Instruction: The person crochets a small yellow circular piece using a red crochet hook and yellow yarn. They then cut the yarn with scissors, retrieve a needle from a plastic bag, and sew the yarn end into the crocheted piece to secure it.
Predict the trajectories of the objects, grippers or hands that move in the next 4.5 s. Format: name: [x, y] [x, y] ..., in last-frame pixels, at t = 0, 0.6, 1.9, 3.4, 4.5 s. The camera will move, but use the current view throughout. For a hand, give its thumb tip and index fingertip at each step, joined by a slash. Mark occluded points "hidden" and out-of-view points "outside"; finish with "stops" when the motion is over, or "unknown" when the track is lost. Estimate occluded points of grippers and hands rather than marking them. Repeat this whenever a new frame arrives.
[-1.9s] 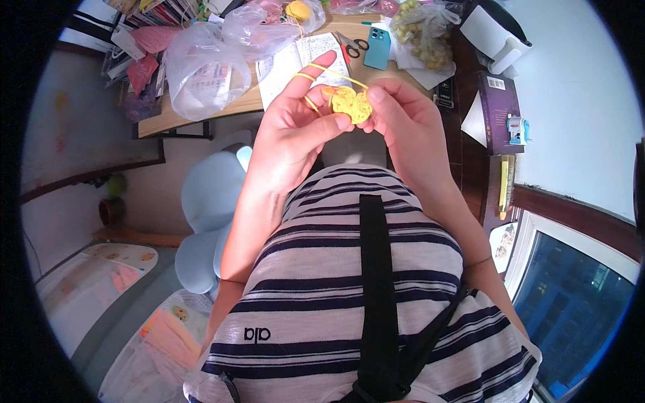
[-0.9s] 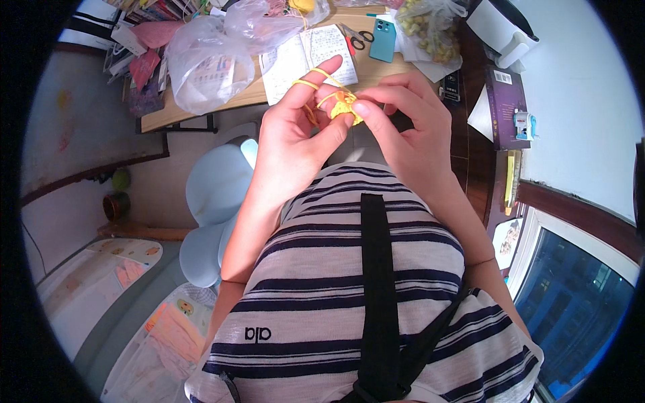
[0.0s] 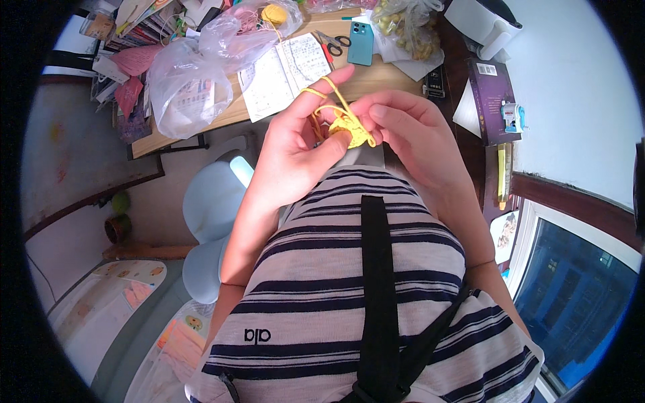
yellow crocheted piece: [350, 130] [338, 127] [326, 115] [403, 136] [365, 156]
orange stitch marker: hidden hidden [328, 103] [402, 119] hidden
left hand: [350, 136]/[349, 70] [343, 127]/[342, 78] [325, 124]/[311, 74] [397, 143]/[400, 125] [368, 166]/[376, 148]
right hand: [372, 118]/[356, 103] [350, 125]/[341, 104] [357, 133]/[367, 133] [424, 122]/[416, 118] [400, 166]/[410, 163]

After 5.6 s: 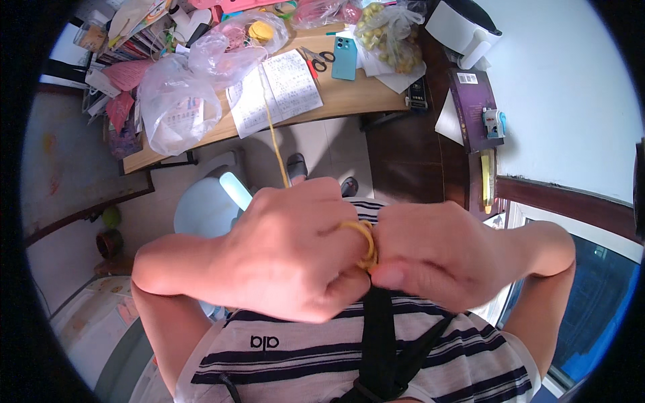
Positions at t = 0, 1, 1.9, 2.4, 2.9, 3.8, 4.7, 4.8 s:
yellow crocheted piece: [367, 260] [331, 151] [330, 184] [310, 131] [261, 126] [247, 145] [317, 100] [313, 101]
orange stitch marker: hidden [355, 160] [357, 191] [314, 110] hidden hidden hidden hidden
left hand: [352, 260]/[336, 251] [332, 169]/[359, 173] [333, 194]/[337, 195] [309, 130]/[310, 72] [264, 133]/[225, 68] [251, 150]/[193, 100] [321, 105]/[265, 39] [316, 106]/[259, 39]
right hand: [380, 283]/[390, 273] [409, 99]/[376, 136] [381, 108]/[395, 169] [376, 51]/[349, 40] [280, 122]/[279, 106] [259, 132]/[262, 131] [335, 105]/[326, 98] [332, 106]/[327, 102]

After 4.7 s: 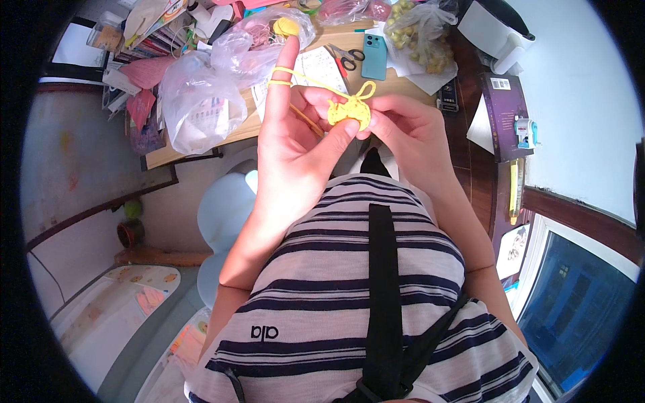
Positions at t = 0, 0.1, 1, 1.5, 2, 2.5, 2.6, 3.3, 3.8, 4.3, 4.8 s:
yellow crocheted piece: [350, 113] [346, 114] [299, 123] [305, 102] [316, 88] [300, 97] [302, 93] [300, 89] [290, 95] [286, 89] [272, 104]
red crochet hook: [341, 66] [341, 66] [341, 66] [341, 66] [341, 66] [341, 66] [341, 66] [341, 66] [341, 68] [372, 42] [354, 97]
left hand: [355, 122]/[290, 45] [349, 122]/[284, 46] [297, 139]/[252, 72] [292, 110]/[282, 61] [302, 92]/[301, 56] [303, 92]/[280, 75] [305, 88]/[282, 73] [300, 86]/[279, 73] [290, 89]/[266, 76] [287, 86]/[235, 71] [275, 104]/[193, 80]
right hand: [368, 118]/[358, 109] [365, 118]/[359, 113] [312, 111]/[318, 125] [322, 97]/[314, 105] [325, 99]/[324, 97] [351, 86]/[353, 84] [347, 80]/[350, 77] [342, 75]/[346, 73] [341, 77]/[351, 77] [367, 44]/[368, 43] [351, 105]/[368, 84]

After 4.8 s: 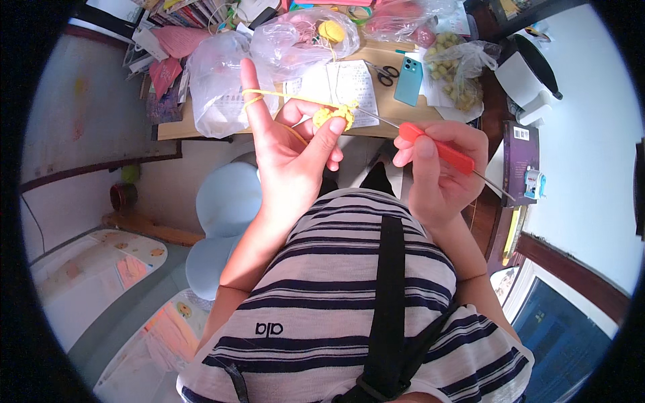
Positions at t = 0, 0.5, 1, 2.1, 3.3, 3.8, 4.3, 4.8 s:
yellow crocheted piece: [334, 118] [321, 142] [324, 156] [334, 149] [344, 171] [349, 176] [364, 166] [353, 173]
red crochet hook: [436, 148] [389, 179] [384, 174] [365, 162] [381, 188] [387, 200] [399, 194] [394, 206]
left hand: [338, 119]/[251, 67] [321, 148]/[228, 88] [319, 158]/[248, 84] [315, 154]/[275, 78] [323, 155]/[258, 81] [299, 132]/[286, 81] [335, 160]/[309, 96] [342, 183]/[294, 86]
right hand: [413, 143]/[434, 128] [379, 169]/[388, 155] [389, 161]/[387, 128] [356, 154]/[363, 125] [364, 171]/[371, 153] [367, 175]/[373, 165] [376, 171]/[384, 164] [378, 185]/[384, 166]

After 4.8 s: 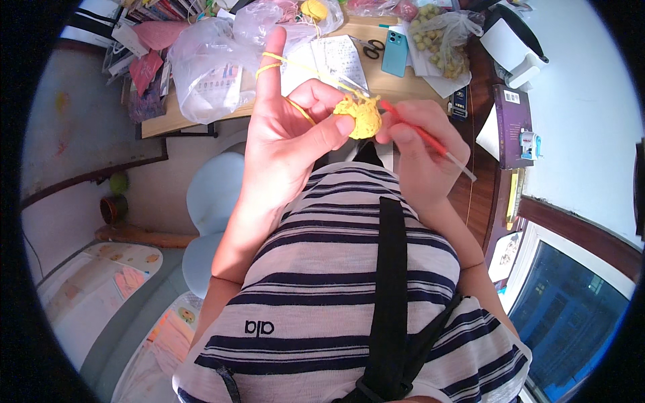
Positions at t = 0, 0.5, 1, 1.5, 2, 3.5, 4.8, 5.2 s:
yellow crocheted piece: [360, 117] [343, 115] [321, 110] [317, 99] [316, 91] [293, 70] [333, 85] [316, 87]
red crochet hook: [418, 131] [428, 99] [397, 77] [395, 73] [411, 75] [382, 127] [383, 124] [352, 120]
orange stitch marker: hidden [348, 107] [327, 102] [322, 89] [316, 75] [301, 58] hidden [326, 80]
left hand: [350, 126]/[289, 37] [338, 127]/[266, 12] [309, 105]/[253, 15] [296, 89]/[261, 22] [291, 77]/[266, 22] [294, 74]/[193, 30] [321, 81]/[259, 22] [313, 91]/[236, 24]
right hand: [388, 129]/[393, 107] [440, 96]/[413, 78] [414, 66]/[383, 61] [410, 62]/[382, 59] [420, 65]/[396, 59] [353, 122]/[351, 85] [357, 129]/[360, 93] [393, 88]/[391, 73]

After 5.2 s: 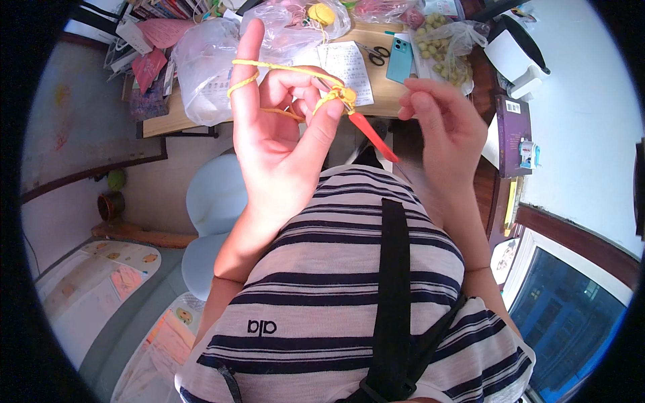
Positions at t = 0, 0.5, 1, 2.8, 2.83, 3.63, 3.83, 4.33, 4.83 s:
yellow crocheted piece: [338, 101] [347, 108] [349, 105] [355, 98] [356, 98] [351, 80] [360, 74] [370, 54] [379, 43]
orange stitch marker: [348, 95] [361, 103] [365, 99] [365, 88] [367, 87] [362, 75] [370, 70] [373, 53] [381, 38]
left hand: [335, 104]/[258, 30] [355, 111]/[280, 23] [359, 109]/[287, 24] [362, 102]/[307, 32] [363, 101]/[308, 32] [354, 86]/[307, 27] [357, 82]/[320, 23] [371, 63]/[343, 17] [383, 52]/[356, 16]
right hand: [408, 104]/[407, 88] [371, 108]/[367, 110] [377, 94]/[365, 101] [368, 100]/[375, 93] [369, 99]/[376, 92] [358, 85]/[367, 73] [364, 79]/[372, 68] [373, 60]/[377, 51] [386, 42]/[387, 35]

